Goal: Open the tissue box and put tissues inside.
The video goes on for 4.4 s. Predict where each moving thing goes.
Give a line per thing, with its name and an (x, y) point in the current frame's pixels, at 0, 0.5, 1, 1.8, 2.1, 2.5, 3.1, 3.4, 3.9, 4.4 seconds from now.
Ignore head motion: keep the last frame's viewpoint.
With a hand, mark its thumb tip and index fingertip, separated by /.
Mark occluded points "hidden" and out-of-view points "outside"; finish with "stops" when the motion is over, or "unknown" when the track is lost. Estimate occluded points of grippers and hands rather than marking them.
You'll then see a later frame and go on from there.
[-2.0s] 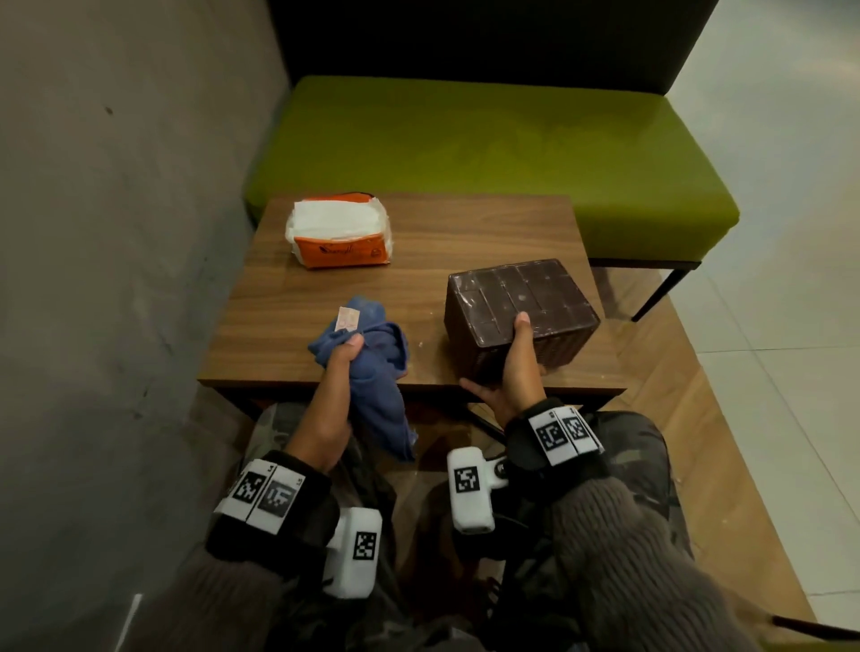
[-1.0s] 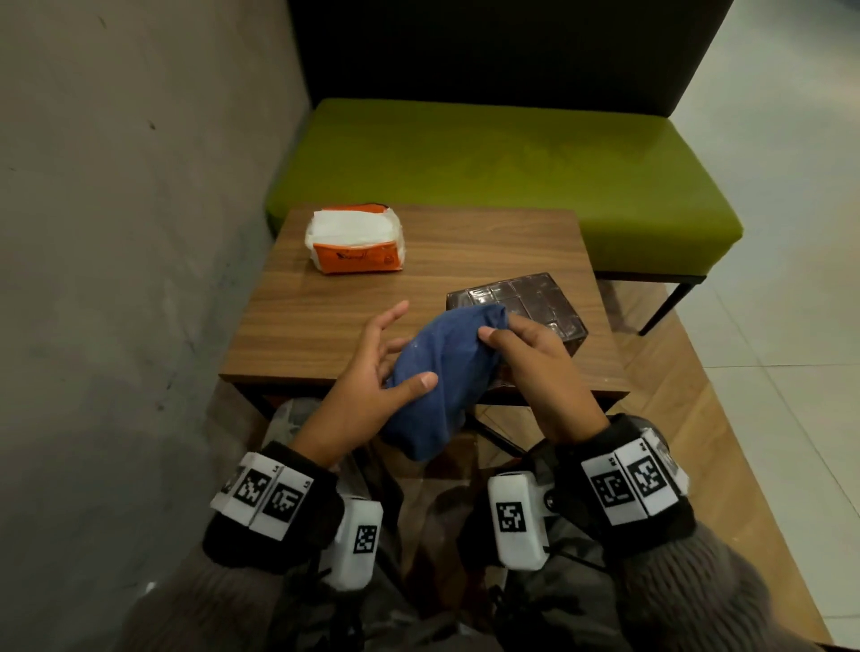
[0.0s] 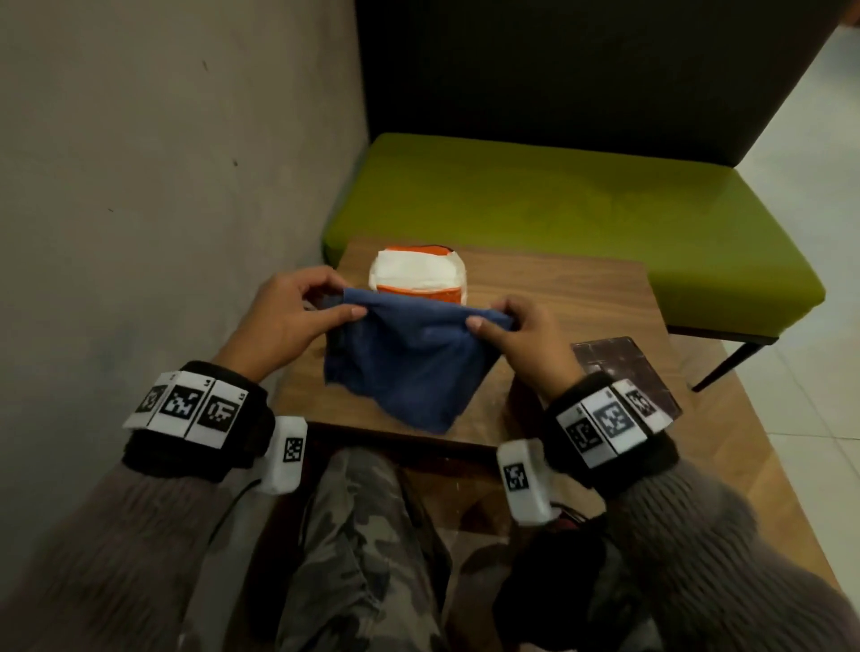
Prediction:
blue cloth: (410, 354) (400, 399) (411, 388) (402, 371) stops
brown tissue box: (598, 393) (598, 393) (590, 395) (563, 409) (565, 411) (565, 415) (596, 415) (596, 415) (594, 391) (590, 377)
flat brown box lid: (613, 372) (613, 372) (599, 378) (567, 394) (568, 395) (562, 396) (583, 357) (533, 274) (527, 312) (550, 317)
left hand: (364, 309)/(356, 302) (348, 428)/(354, 419) (426, 432)/(427, 382) (544, 444)/(520, 324) (531, 448)/(520, 342) (528, 449)/(521, 344) (516, 351)/(524, 321) (471, 268)/(455, 275) (488, 294)/(478, 316) (471, 274)/(479, 270)
right hand: (467, 324)/(482, 322) (458, 417)/(450, 414) (538, 393)/(550, 340) (579, 461)/(591, 386) (613, 463)/(594, 381) (613, 454)/(596, 349) (633, 412)/(607, 327) (645, 355)/(640, 328) (604, 432)/(597, 434) (599, 423)/(599, 418)

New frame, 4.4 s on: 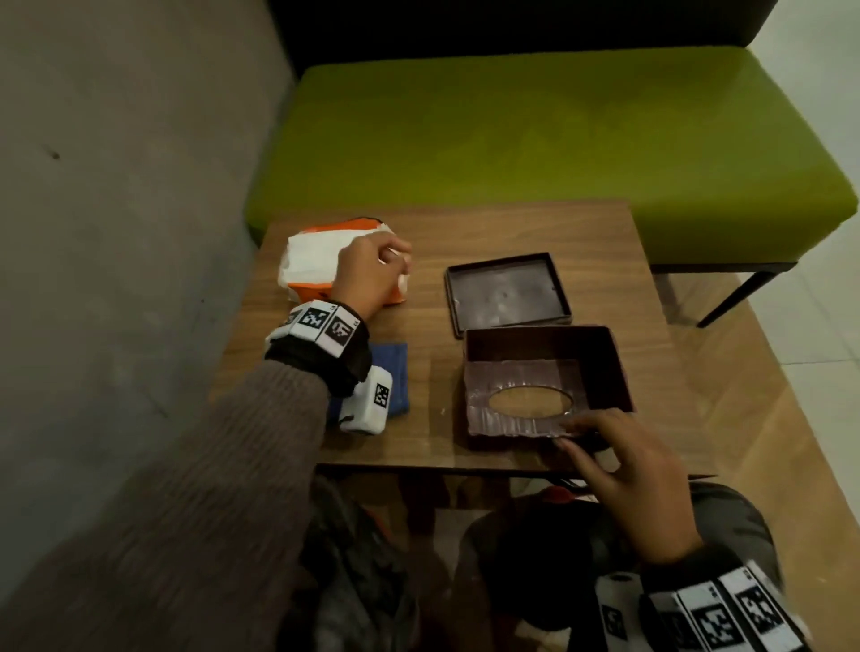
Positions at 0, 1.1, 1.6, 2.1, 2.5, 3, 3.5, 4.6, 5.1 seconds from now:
bunch of white tissues: hidden (365, 256) (355, 240) (319, 268) (465, 529) (490, 600) (495, 607) (500, 622) (479, 626)
left hand: (399, 256)/(409, 249) (360, 280)/(357, 257) (343, 239)/(341, 223) (286, 232)/(292, 221) (403, 476)/(436, 498) (400, 548)/(475, 543) (443, 568)/(446, 527) (456, 631)/(463, 542) (484, 568)/(461, 513)
right hand: (559, 443)/(561, 433) (560, 446)/(562, 437) (558, 443)/(558, 434) (550, 450)/(551, 411) (486, 515)/(532, 430) (518, 584)/(562, 532) (519, 600)/(550, 530) (497, 596)/(542, 526) outside/(470, 631)

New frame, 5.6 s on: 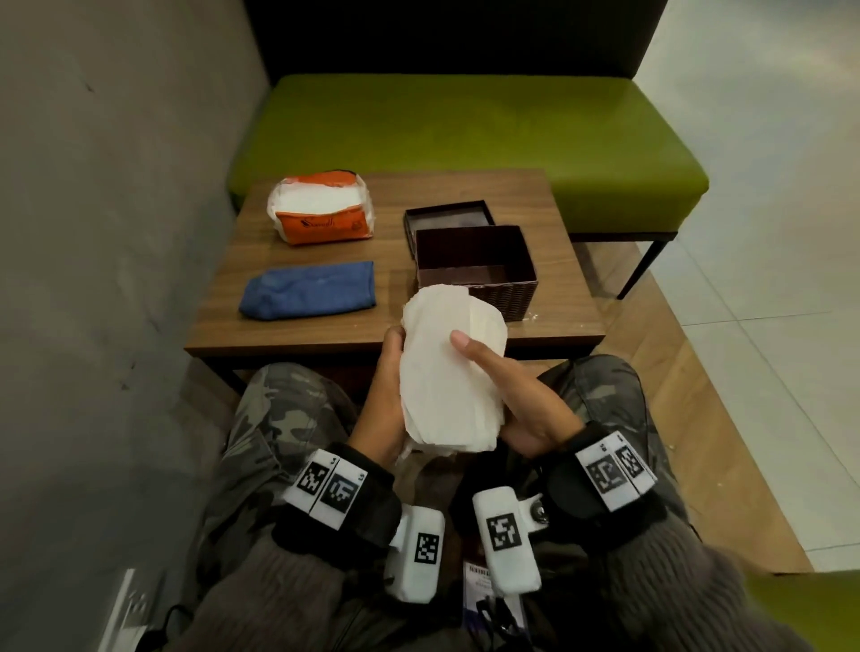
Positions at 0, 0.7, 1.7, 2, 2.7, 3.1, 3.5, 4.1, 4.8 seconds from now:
bunch of white tissues: (450, 368) (459, 367) (469, 309) (446, 316) (476, 229) (468, 270) stops
left hand: (406, 320)/(441, 330) (390, 297)/(424, 305) (441, 335)/(449, 328) (413, 317)/(415, 300) (445, 230)/(428, 203) (446, 274)/(447, 239) (450, 275)/(451, 268) (326, 211)/(326, 200) (333, 213)/(326, 200)
right hand: (453, 336)/(439, 345) (451, 349)/(460, 334) (479, 286)/(476, 287) (495, 271)/(490, 281) (513, 219)/(523, 202) (504, 259)/(497, 243) (459, 282)/(474, 264) (459, 288)/(464, 310) (462, 294)/(464, 310)

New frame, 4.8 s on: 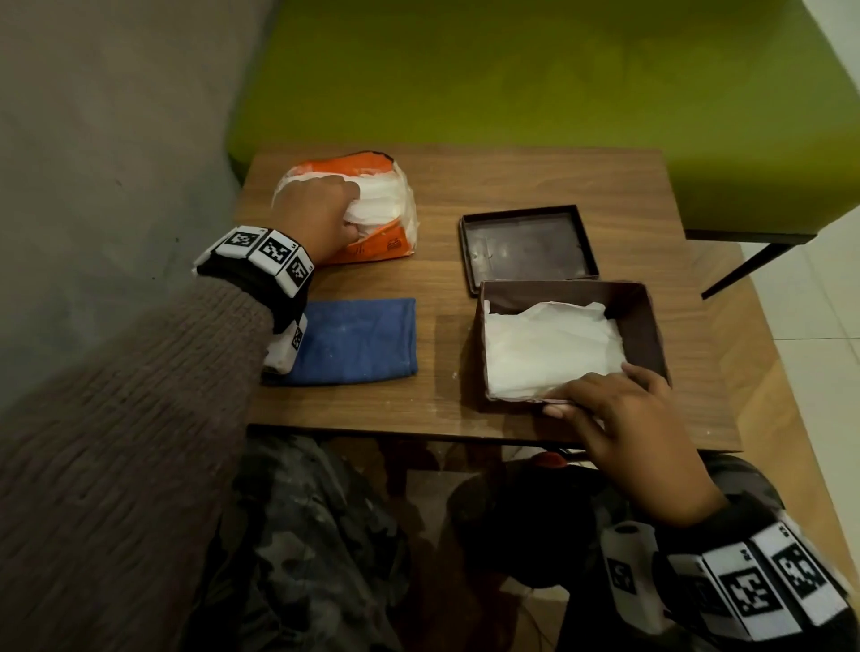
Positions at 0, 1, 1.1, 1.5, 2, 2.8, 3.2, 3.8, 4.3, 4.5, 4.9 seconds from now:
orange tissue pack: (349, 208) (349, 208) (351, 218) (346, 224) stops
bunch of white tissues: (370, 200) (368, 205) (364, 195) (337, 151) (423, 315) (530, 508) (540, 542) (518, 599) (516, 574) (526, 564) (601, 459)
left hand: (361, 223)/(352, 199) (346, 208)/(340, 198) (340, 188)/(335, 178) (301, 132)/(292, 129) (385, 312)/(400, 308) (512, 486)/(487, 423) (519, 505)/(475, 426) (545, 615)/(528, 474) (460, 542)/(452, 478) (468, 538)/(456, 466) (500, 448)/(464, 368)
right hand: (551, 405)/(546, 411) (549, 404)/(542, 407) (550, 403)/(543, 406) (550, 404)/(547, 408) (572, 397)/(570, 312) (596, 488)/(547, 443) (597, 510)/(530, 449) (575, 558)/(553, 505) (570, 566)/(561, 488) (588, 568)/(582, 488) (659, 476)/(677, 423)

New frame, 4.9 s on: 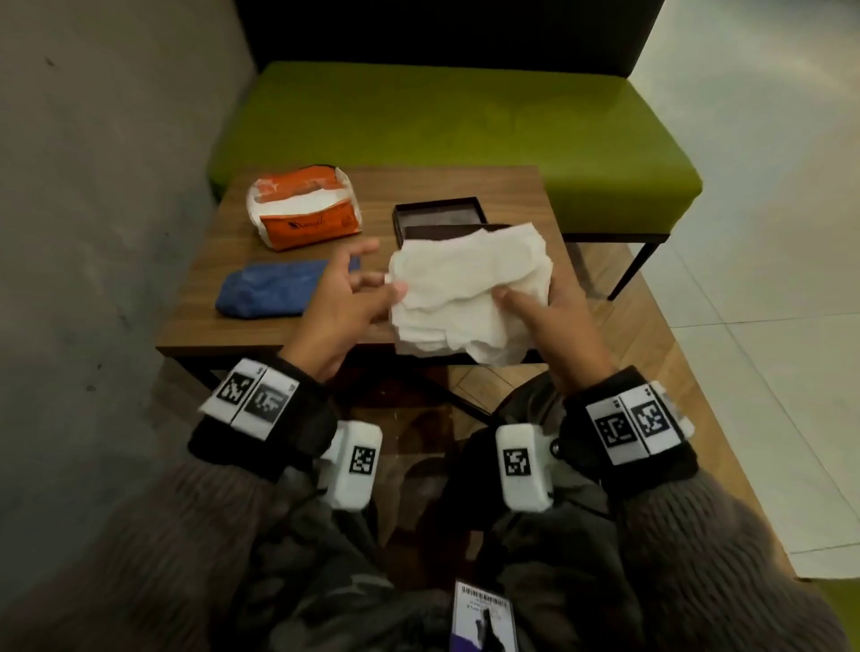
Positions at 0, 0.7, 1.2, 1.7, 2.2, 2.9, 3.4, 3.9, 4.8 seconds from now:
bunch of white tissues: (469, 292) (458, 254) (458, 266) stops
bunch of white tissues: hidden hidden hidden hidden (323, 214) (318, 160) (360, 257) (414, 349) (412, 407)
left hand: (404, 283)/(381, 243) (410, 238)/(411, 217) (446, 275)/(435, 290) (315, 205)/(307, 197) (308, 239)/(304, 219) (292, 162)/(289, 154) (341, 253)/(345, 233) (386, 309)/(411, 304) (430, 402)/(442, 364)
right hand: (498, 287)/(506, 259) (493, 251)/(507, 244) (455, 272)/(473, 294) (434, 272)/(439, 283) (430, 271)/(433, 285) (431, 270)/(432, 283) (441, 255)/(432, 253) (445, 302)/(430, 309) (427, 389)/(426, 357)

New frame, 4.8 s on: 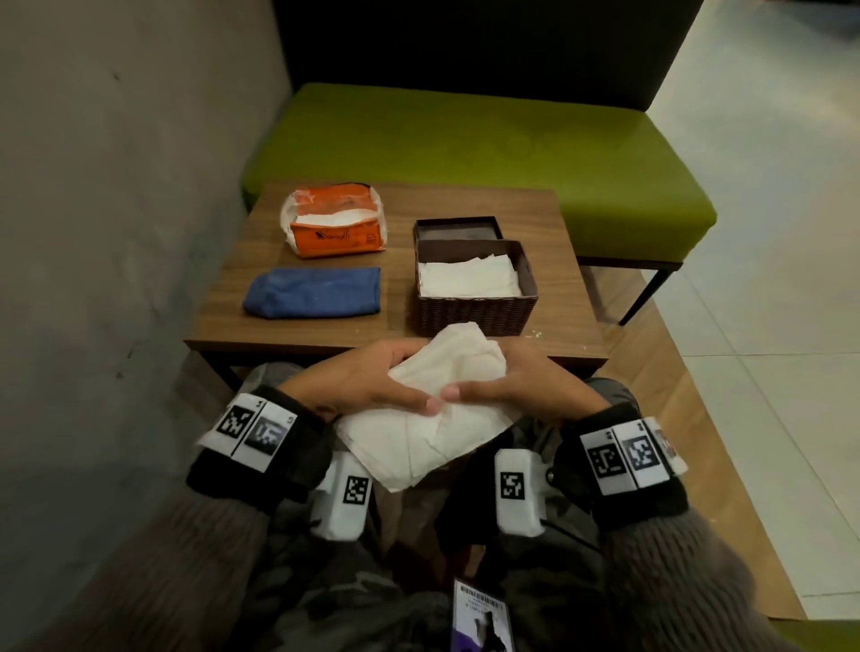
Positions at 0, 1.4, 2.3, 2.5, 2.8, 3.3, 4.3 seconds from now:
bunch of white tissues: (426, 407) (468, 257) (469, 272) stops
left hand: (444, 402)/(457, 367) (425, 248)/(405, 219) (452, 275)/(439, 284) (442, 267)/(437, 267) (337, 208)/(343, 208) (329, 257)/(333, 234) (335, 232)/(336, 237)
right hand: (443, 390)/(442, 360) (520, 248)/(530, 236) (457, 280)/(474, 289) (445, 275)/(452, 267) (439, 290)/(449, 286) stops

